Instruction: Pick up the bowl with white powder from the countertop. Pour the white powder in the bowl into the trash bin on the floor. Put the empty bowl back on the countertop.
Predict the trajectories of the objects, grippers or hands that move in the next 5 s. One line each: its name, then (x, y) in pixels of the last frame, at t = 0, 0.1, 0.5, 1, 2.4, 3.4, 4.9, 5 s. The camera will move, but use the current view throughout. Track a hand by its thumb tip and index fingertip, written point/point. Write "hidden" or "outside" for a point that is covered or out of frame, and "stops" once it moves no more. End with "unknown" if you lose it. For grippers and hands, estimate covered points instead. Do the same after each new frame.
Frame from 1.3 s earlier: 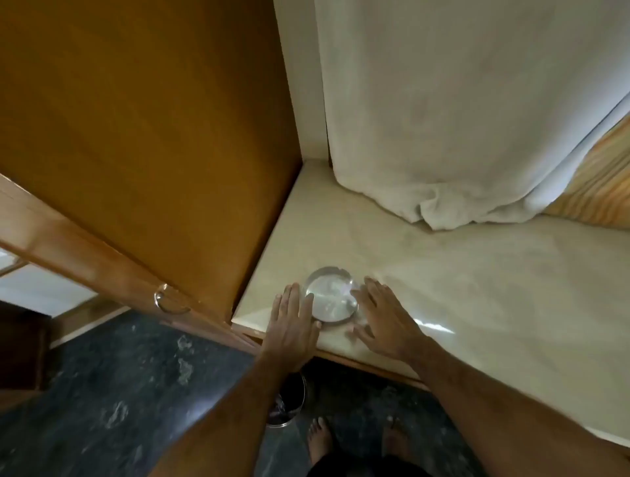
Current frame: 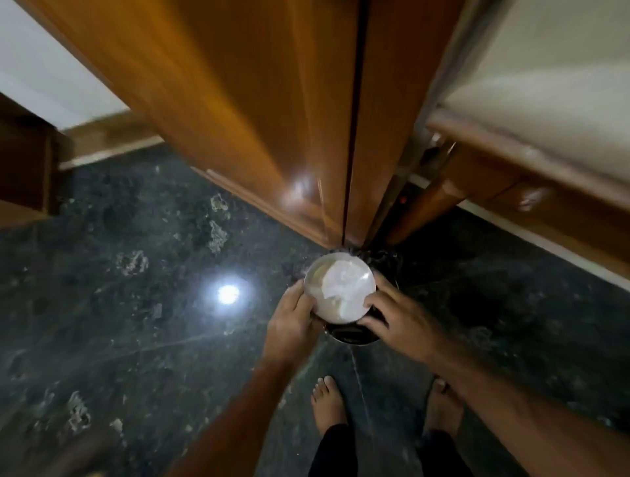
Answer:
round steel bowl: (340, 288) (340, 279) (355, 301) (357, 307) (359, 295) (359, 299) (355, 295) (360, 292)
left hand: (324, 319)/(315, 299) (326, 305)/(317, 280) (338, 330)/(332, 317) (338, 334)/(335, 323) (331, 290)/(344, 296) (334, 302)/(350, 296) (334, 296)/(352, 292) (335, 296)/(351, 291)
right hand: (362, 329)/(369, 313) (361, 314)/(365, 293) (385, 328)/(383, 316) (387, 329)/(385, 318) (366, 286)/(380, 276) (355, 359)/(359, 299) (352, 338)/(360, 287) (352, 343)/(360, 292)

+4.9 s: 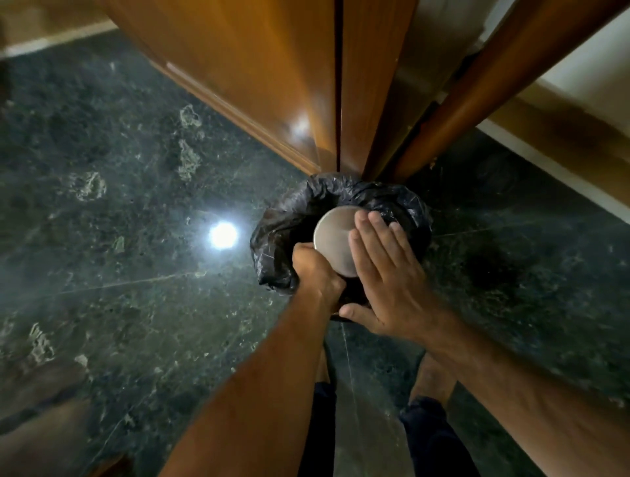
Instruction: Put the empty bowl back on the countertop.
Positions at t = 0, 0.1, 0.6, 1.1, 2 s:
round steel bowl: (346, 241) (353, 237) (399, 266) hidden hidden
left hand: (319, 240)/(343, 236) (319, 241)/(342, 235) (371, 267)/(363, 287) unknown
right hand: (334, 296)/(353, 230) (333, 304)/(352, 237) (428, 198)/(386, 234) unknown

